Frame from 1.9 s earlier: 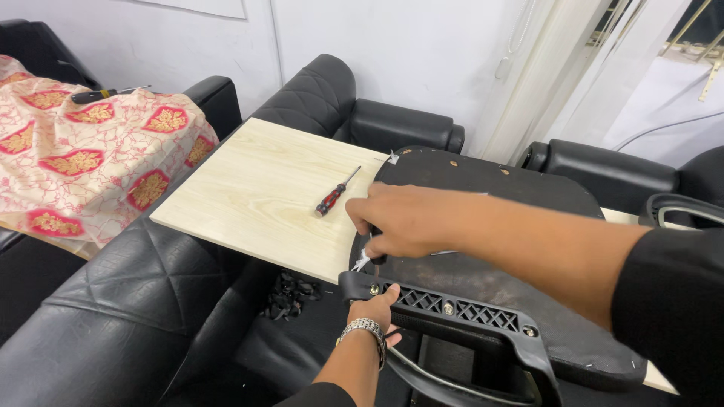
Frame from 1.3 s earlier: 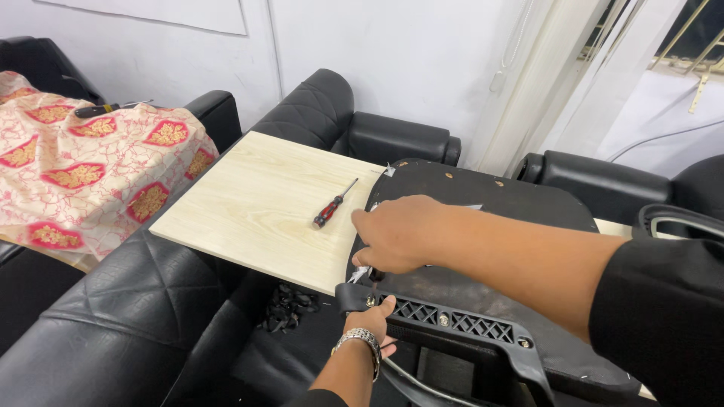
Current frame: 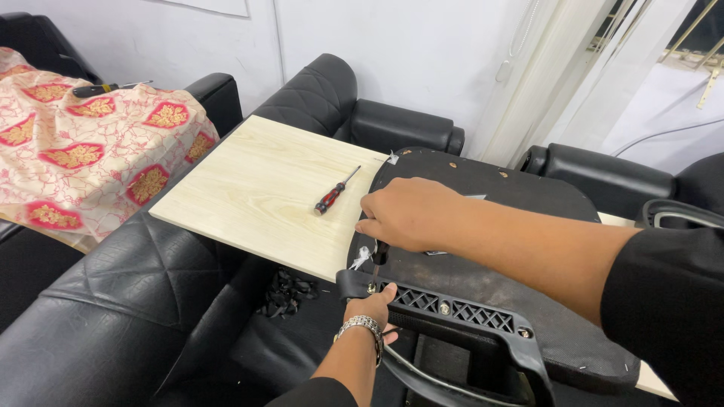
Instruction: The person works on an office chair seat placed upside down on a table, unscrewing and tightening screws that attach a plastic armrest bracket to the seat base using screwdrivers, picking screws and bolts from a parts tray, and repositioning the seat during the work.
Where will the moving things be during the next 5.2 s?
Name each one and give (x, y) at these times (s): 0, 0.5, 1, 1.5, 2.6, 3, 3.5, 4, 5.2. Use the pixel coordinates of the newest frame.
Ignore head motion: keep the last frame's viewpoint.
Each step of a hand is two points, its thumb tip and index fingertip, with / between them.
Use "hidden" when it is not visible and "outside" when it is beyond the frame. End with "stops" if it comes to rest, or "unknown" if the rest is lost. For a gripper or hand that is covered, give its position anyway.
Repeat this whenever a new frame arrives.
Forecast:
black-handled screwdriver: (379, 253) (370, 268) (375, 250) (374, 266) (369, 272) (373, 263) (377, 266) (380, 258) hidden
right hand: (359, 235)/(377, 227) (343, 254)/(358, 248) (369, 260)/(379, 226) (388, 271)/(378, 253) (354, 254)/(375, 243) (383, 259)/(369, 256) (370, 249)/(379, 235) (362, 241)/(381, 234) (354, 266)/(369, 250)

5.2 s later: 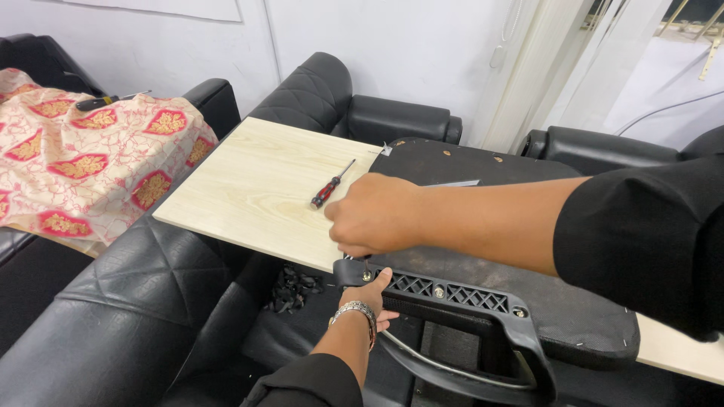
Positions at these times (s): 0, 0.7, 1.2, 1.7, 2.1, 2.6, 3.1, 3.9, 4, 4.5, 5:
black-handled screwdriver: hidden (379, 238) (373, 248) (371, 241) (368, 247) (373, 241) (366, 250) (572, 250) (570, 256) (563, 264) (538, 243)
black tray of screws: (458, 184) (458, 184) (458, 184) (458, 184) (458, 184) (458, 184) (458, 184) (458, 184) (458, 184) (458, 184) (502, 185)
left hand: (389, 267)/(379, 291) (388, 265)/(382, 295) (389, 263)/(380, 291) (385, 264)/(379, 286) (386, 263)/(381, 286) (386, 263)/(381, 287) (386, 263)/(376, 288) (379, 273)/(373, 299) (376, 270)/(372, 296) (413, 232)/(387, 241) (424, 222)/(411, 236)
right hand: (349, 247)/(364, 231) (381, 249)/(377, 224) (365, 218)/(378, 215) (368, 239)/(366, 237) (366, 235)/(363, 218) (363, 232)/(372, 226) (369, 231)/(368, 222) (595, 263)/(590, 260) (590, 281)/(595, 265) (571, 285)/(583, 276) (526, 250)/(523, 243)

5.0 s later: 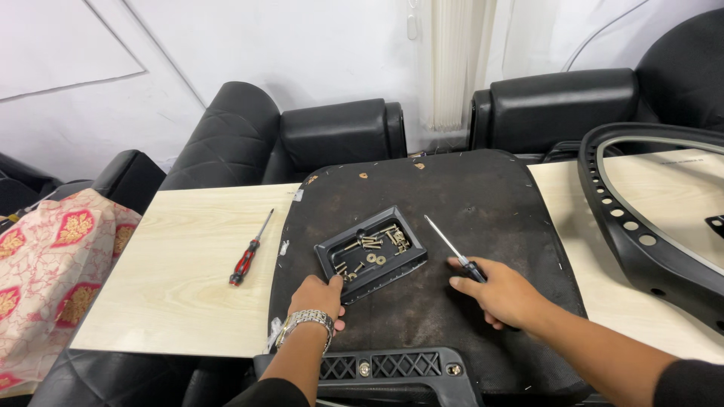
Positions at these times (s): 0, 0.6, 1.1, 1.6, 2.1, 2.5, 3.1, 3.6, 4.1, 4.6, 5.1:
black-handled screwdriver: (467, 265) (407, 256) (391, 262) (401, 259) (523, 262) (616, 308) (620, 185) (612, 132) (594, 173) (548, 306) (538, 304)
black tray of screws: (370, 253) (275, 263) (186, 298) (197, 298) stops
black office chair seat: (430, 271) (430, 271) (430, 271) (430, 271) (407, 260) (425, 274) (438, 258) (432, 249) (405, 238) (416, 257) (398, 282)
black loop armrest with lattice bracket: (364, 369) (364, 369) hidden hidden hidden hidden (424, 351) (446, 314) (450, 279) (481, 304) (478, 347)
left hand: (337, 280)/(332, 295) (241, 290)/(244, 306) (175, 325)/(186, 347) (205, 306)/(202, 320) (293, 310)/(277, 309) (273, 296)/(265, 308) (276, 310)/(291, 317) (292, 305)/(309, 310) (299, 301)/(315, 306) (331, 296)/(356, 319) (337, 326)/(311, 352)
right hand: (453, 281)/(454, 265) (401, 275)/(402, 252) (398, 283)/(395, 261) (399, 277)/(409, 282) (518, 278)/(531, 284) (579, 313)/(597, 334) (591, 210)/(603, 220) (579, 154)/(591, 150) (564, 204)/(580, 208) (487, 286)/(489, 293) (481, 319)/(502, 314)

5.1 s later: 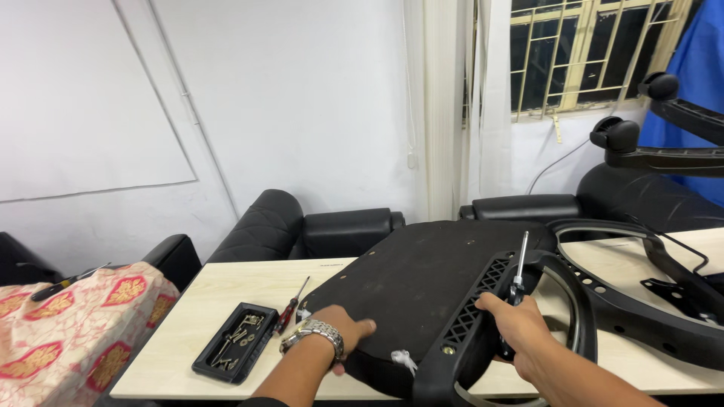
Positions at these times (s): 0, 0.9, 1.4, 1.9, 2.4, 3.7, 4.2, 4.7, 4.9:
black-handled screwdriver: (516, 291) (576, 205) (519, 179) (508, 197) (453, 195) (599, 269) (650, 298) (546, 328) (510, 395)
black office chair seat: (419, 288) (469, 297) (467, 285) (465, 276) (454, 276) (455, 281) (440, 292) stops
black loop armrest with lattice bracket: (478, 303) (541, 224) (510, 196) (512, 212) (474, 204) (432, 216) stops
black loop armrest with lattice bracket: (639, 283) hidden hidden hidden hidden (591, 236) (624, 274) (590, 285) (506, 294)
left hand: (375, 318)/(350, 348) (354, 321)/(332, 332) (358, 332)/(338, 344) (374, 344)/(343, 337) (405, 345)/(388, 315) (420, 329)/(398, 296) (419, 356)/(402, 315) (400, 289)/(385, 277) (392, 301)/(373, 260)
right hand: (480, 302)/(494, 306) (555, 237)/(570, 236) (517, 200)/(520, 203) (516, 216)/(516, 212) (459, 201)/(458, 195) (586, 268)/(612, 263) (626, 309)/(634, 328) (534, 345)/(555, 348) outside/(509, 391)

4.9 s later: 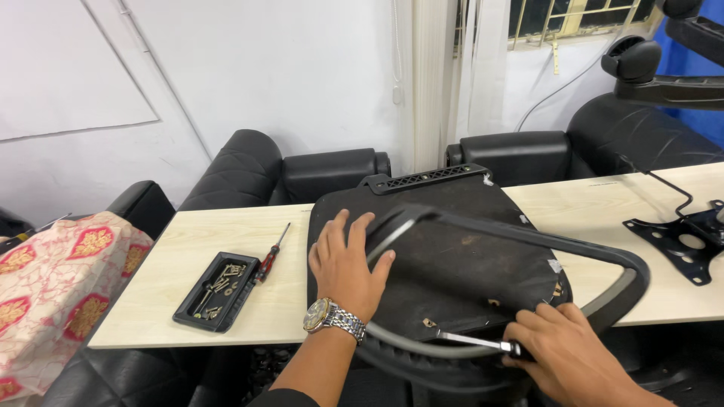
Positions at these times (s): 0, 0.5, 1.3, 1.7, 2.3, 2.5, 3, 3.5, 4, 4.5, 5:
black-handled screwdriver: (510, 347) (538, 380) (526, 372) (510, 380) (478, 286) (455, 312) (461, 301) (482, 316) (477, 313) (487, 316) (488, 317)
black loop armrest with lattice bracket: (515, 249) (496, 284) (512, 310) (516, 328) (514, 311) (516, 310) (515, 308) (506, 307) stops
left hand: (390, 259)/(369, 216) (426, 349)/(403, 342) (439, 359)/(432, 292) (436, 362)/(435, 294) (434, 360)/(432, 301) (440, 355)/(434, 298) (441, 355)/(438, 290) (433, 355)/(431, 290) (425, 353)/(425, 290) (431, 354)/(433, 293) (431, 354)/(434, 293)
right hand: (512, 367)/(509, 344) (553, 397)/(539, 371) (551, 371)/(533, 359) (530, 375)/(521, 370) (471, 307)/(475, 304) (462, 339)/(452, 302) (470, 332)/(456, 290) (479, 332)/(467, 288) (476, 330)/(459, 284) (483, 331)/(469, 287) (486, 329)/(469, 285)

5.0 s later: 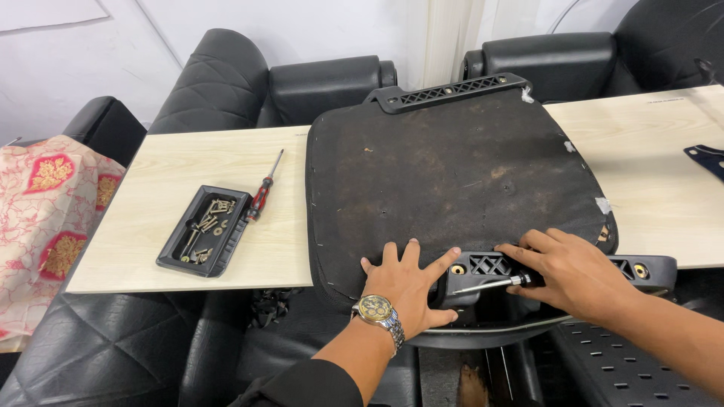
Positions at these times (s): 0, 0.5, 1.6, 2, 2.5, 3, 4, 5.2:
black-handled screwdriver: (519, 279) (512, 273) (512, 270) (515, 273) (509, 274) (511, 271) (504, 279) (505, 275)
black tray of screws: (205, 231) (205, 231) (203, 262) (268, 229) (399, 196) (407, 195) stops
left hand: (454, 321)/(457, 252) (398, 250)/(385, 229) (191, 291)/(205, 288) (243, 250)/(249, 251) (369, 198)/(355, 209) (451, 273)/(422, 262) (461, 321)/(438, 252) (452, 315)/(434, 247)
right hand: (517, 293)/(497, 241) (510, 287)/(492, 239) (502, 287)/(485, 237) (506, 291)/(487, 238) (503, 291)/(485, 241) stops

